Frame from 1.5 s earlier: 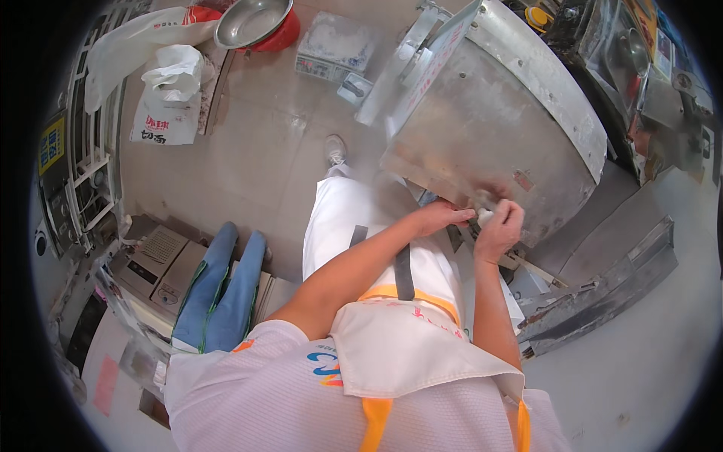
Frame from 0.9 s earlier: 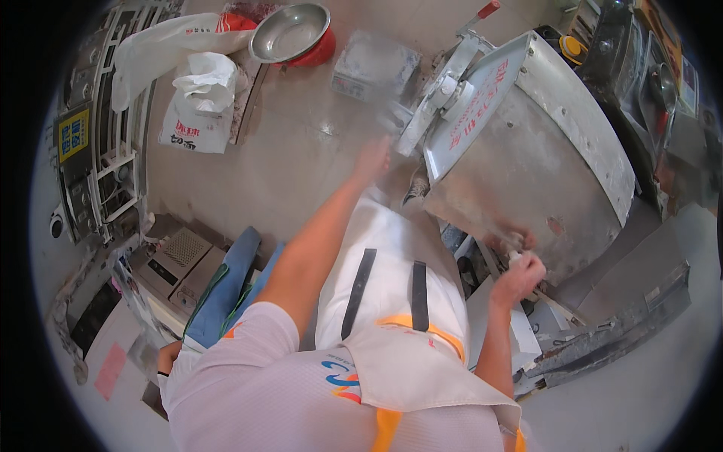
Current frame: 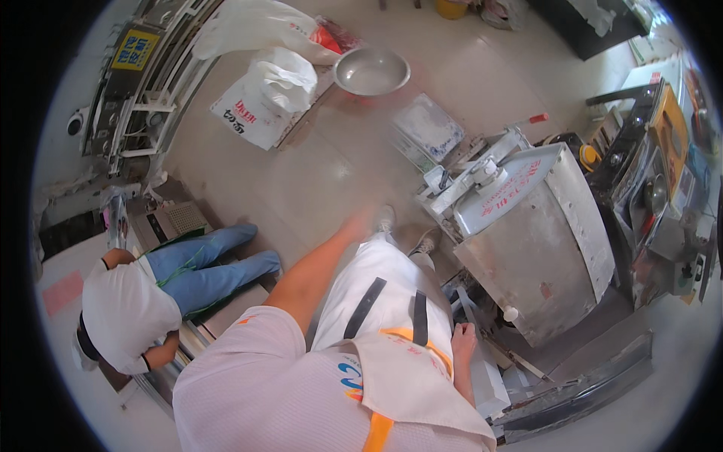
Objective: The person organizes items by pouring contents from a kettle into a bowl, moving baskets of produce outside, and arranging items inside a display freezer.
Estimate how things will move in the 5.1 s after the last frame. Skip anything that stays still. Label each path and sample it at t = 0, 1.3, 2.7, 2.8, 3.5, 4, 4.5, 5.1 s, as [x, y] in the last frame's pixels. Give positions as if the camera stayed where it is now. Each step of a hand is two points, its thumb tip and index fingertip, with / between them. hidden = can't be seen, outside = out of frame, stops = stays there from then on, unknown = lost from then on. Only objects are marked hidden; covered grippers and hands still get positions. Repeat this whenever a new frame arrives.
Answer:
left hand: [370, 230]/[371, 217] [353, 262]/[339, 271] [356, 263]/[341, 270] [356, 265]/[342, 271] [358, 261]/[343, 267] [350, 261]/[339, 267] [303, 249]/[299, 253] [270, 263]/[267, 263]
right hand: [459, 326]/[461, 329] [411, 189]/[417, 179] [416, 185]/[422, 175] [415, 186]/[421, 177] [409, 179]/[419, 174] [382, 229]/[383, 228] [381, 230]/[390, 229] [402, 288]/[411, 290]

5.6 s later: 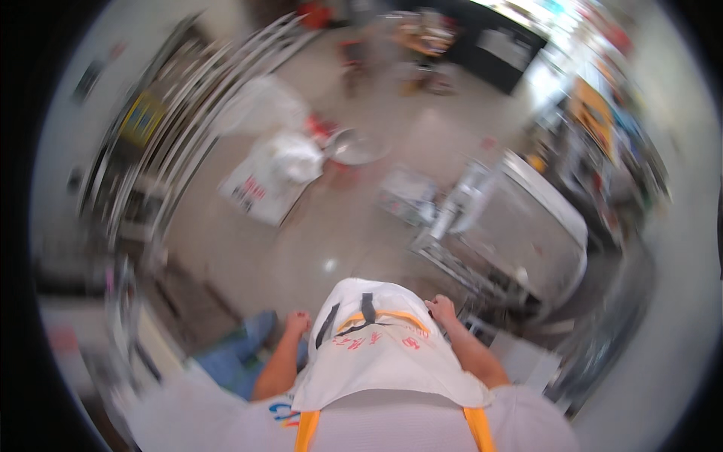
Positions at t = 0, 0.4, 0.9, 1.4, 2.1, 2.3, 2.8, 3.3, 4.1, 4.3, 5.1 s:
left hand: [310, 316]/[310, 316] [305, 348]/[305, 349] [266, 330]/[267, 334] [228, 314]/[229, 318] [155, 216]/[156, 216] [155, 163]/[156, 163] [183, 124]/[184, 124] [241, 57]/[241, 59] [323, 48]/[324, 50] [342, 54]/[343, 56] [367, 61]/[366, 64]
right hand: [426, 304]/[433, 306] [438, 317]/[442, 315] [350, 262]/[358, 256] [277, 227]/[279, 225] [226, 171]/[224, 175] [224, 179]/[224, 183] [235, 100]/[234, 103] [251, 112]/[248, 113] [352, 69]/[352, 72] [377, 77]/[375, 81] [395, 88]/[395, 91]

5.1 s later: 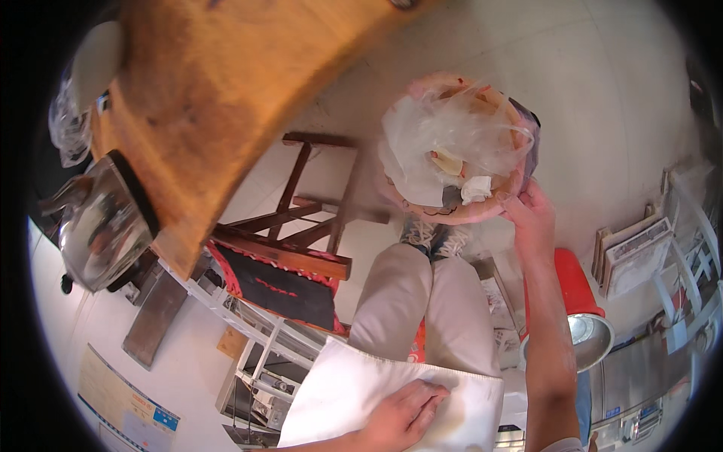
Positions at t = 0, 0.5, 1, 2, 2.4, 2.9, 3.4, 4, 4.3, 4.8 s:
stainless steel kettle: [105, 224] [105, 224] [105, 224] [105, 224] [105, 224] [105, 224] [105, 224] [143, 233] [151, 250] hidden
yellow waste bin with plastic liner: [454, 147] [449, 124] [421, 114] [421, 114] [421, 114] [421, 114] [421, 114] [421, 114] [421, 114] hidden
left hand: [440, 405]/[442, 395] [430, 389]/[435, 377] [428, 385]/[431, 375] unknown
right hand: [507, 195]/[503, 183] [492, 175]/[493, 161] [498, 290]/[499, 287] unknown

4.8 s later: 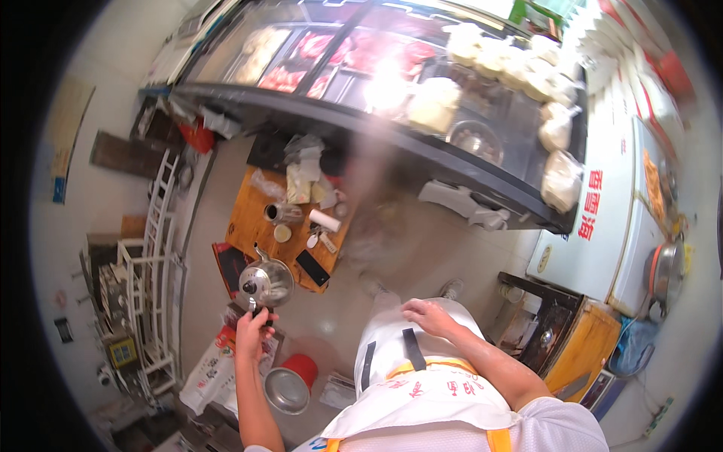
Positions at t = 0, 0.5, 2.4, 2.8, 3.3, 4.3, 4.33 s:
stainless steel kettle: [265, 282] [569, 254] [624, 294] [658, 227] [683, 115] hidden hidden
left hand: [265, 309]/[269, 309] [556, 288]/[548, 297] [608, 229]/[605, 228] [602, 156]/[598, 152] [598, 75]/[594, 76] unknown
right hand: [407, 314]/[407, 311] [553, 321]/[552, 309] [618, 311]/[615, 310] [661, 246]/[658, 249] [697, 125]/[696, 127] unknown

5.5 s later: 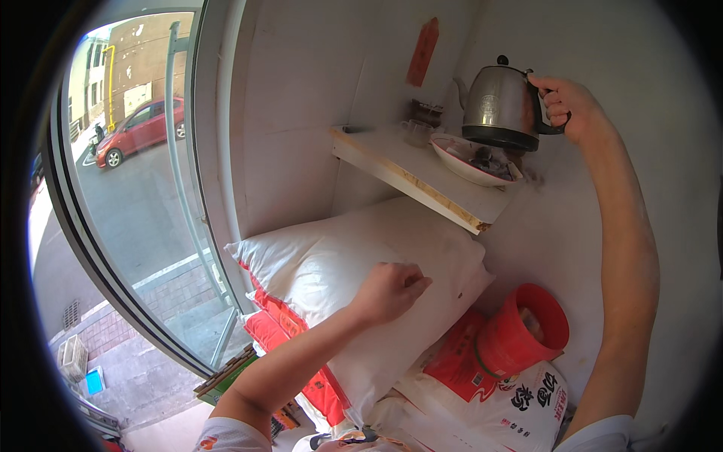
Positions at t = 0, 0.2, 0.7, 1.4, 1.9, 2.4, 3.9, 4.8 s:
stainless steel kettle: [502, 107] [504, 108] [511, 107] [518, 107] [518, 105] [511, 89] [530, 115] [530, 115]
right hand: [533, 75]/[550, 88] [534, 77]/[552, 89] [540, 72]/[558, 84] [544, 71]/[562, 83] [545, 69]/[564, 82] [550, 68]/[566, 85] [550, 86]/[565, 96] [550, 87]/[565, 96]

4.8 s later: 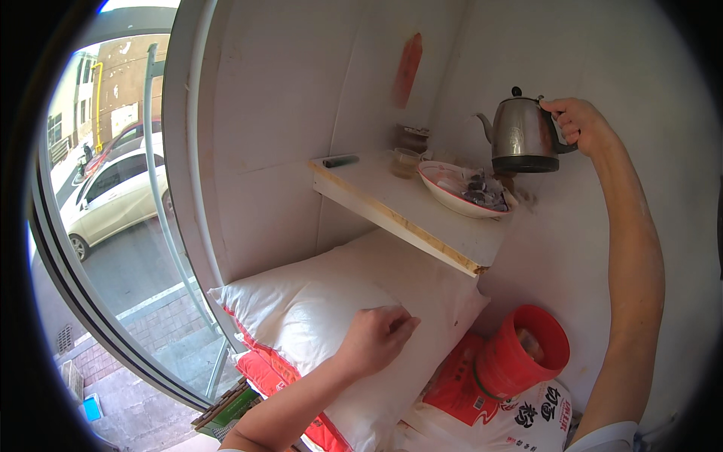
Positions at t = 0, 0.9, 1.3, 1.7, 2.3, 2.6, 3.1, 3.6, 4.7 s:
right hand: [545, 103]/[561, 112] [546, 102]/[562, 114] [538, 107]/[555, 118] [544, 106]/[558, 119] [542, 113]/[552, 122] stops

